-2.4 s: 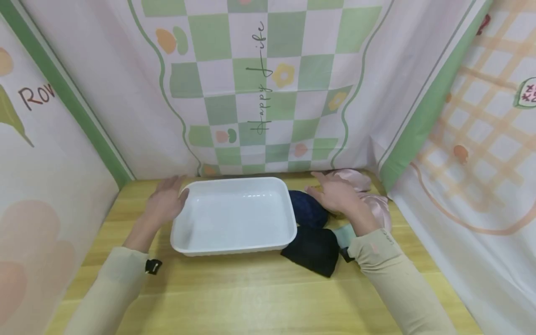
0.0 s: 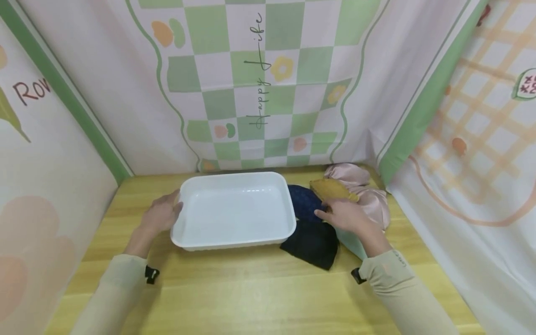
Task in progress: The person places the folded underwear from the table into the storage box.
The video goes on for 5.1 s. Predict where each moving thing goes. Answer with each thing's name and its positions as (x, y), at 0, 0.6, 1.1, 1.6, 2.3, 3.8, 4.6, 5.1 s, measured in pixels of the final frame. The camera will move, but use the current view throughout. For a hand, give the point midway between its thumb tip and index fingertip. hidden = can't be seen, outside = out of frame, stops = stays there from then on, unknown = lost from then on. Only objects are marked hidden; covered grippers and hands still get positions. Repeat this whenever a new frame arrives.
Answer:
black folded underwear: (312, 243) (312, 243) (312, 243) (312, 243) (310, 243) (320, 220) (313, 202) (297, 190)
right hand: (329, 211) (330, 219) (329, 228) (327, 235) (327, 241) (340, 224) (336, 204) (318, 194)

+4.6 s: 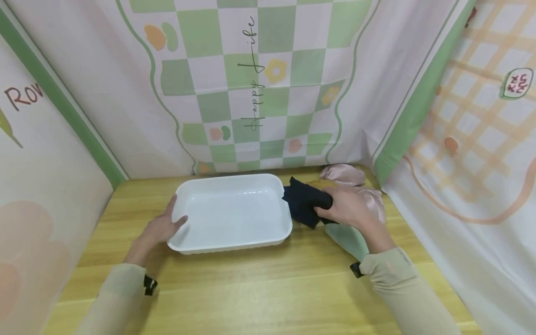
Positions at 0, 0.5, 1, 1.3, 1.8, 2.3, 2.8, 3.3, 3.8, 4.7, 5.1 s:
black folded underwear: (307, 202) (292, 190) (271, 192) (259, 201) (250, 219) (252, 227) stops
right hand: (331, 204) (312, 194) (293, 195) (281, 205) (272, 219) (269, 226) (271, 219) (278, 210) (283, 201) (292, 191) (300, 188)

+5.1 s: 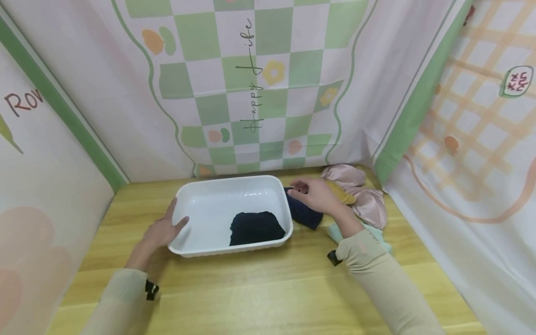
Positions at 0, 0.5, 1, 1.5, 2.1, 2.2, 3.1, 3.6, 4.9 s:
navy lace underwear: (304, 211) (304, 211) (304, 211) (304, 211) (301, 204) (300, 204) (300, 203) (300, 198) (300, 183)
right hand: (300, 189) (310, 187) (314, 190) (315, 198) (312, 199) (312, 200) (312, 202) (315, 199) (315, 187)

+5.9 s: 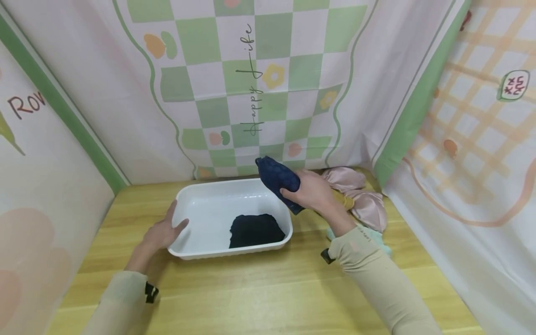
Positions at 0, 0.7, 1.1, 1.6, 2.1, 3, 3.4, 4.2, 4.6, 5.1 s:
navy lace underwear: (281, 181) (261, 197) (252, 205) (250, 215) (250, 224) (255, 228) stops
right hand: (297, 185) (282, 199) (276, 209) (274, 217) (272, 224) (272, 210) (283, 194) (297, 186) (307, 184) (319, 184)

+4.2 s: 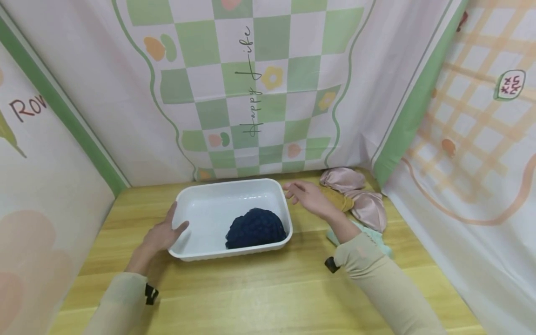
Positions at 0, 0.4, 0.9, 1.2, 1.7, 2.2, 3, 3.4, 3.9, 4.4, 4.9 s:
right hand: (297, 187) (307, 185) (319, 184) (324, 185) (334, 188) (345, 193) (362, 200) (373, 206) (378, 214) (380, 222) (376, 233)

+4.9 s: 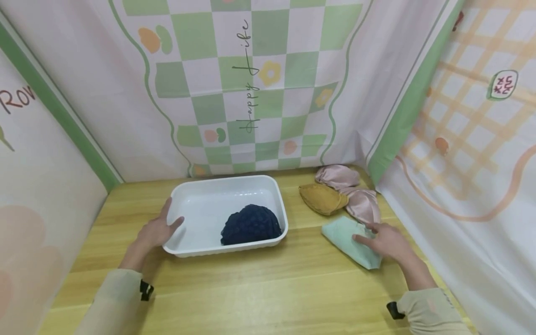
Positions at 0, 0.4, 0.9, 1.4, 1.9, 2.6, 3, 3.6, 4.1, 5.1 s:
mint green folded underwear: (353, 241) (350, 241) (348, 240) (346, 240) (347, 238) (345, 232) (347, 228) (344, 220) (338, 212) (328, 202)
right hand: (371, 230) (370, 237) (367, 243) (365, 245) (364, 246) (363, 238) (363, 231) (361, 226) (355, 217) (345, 206)

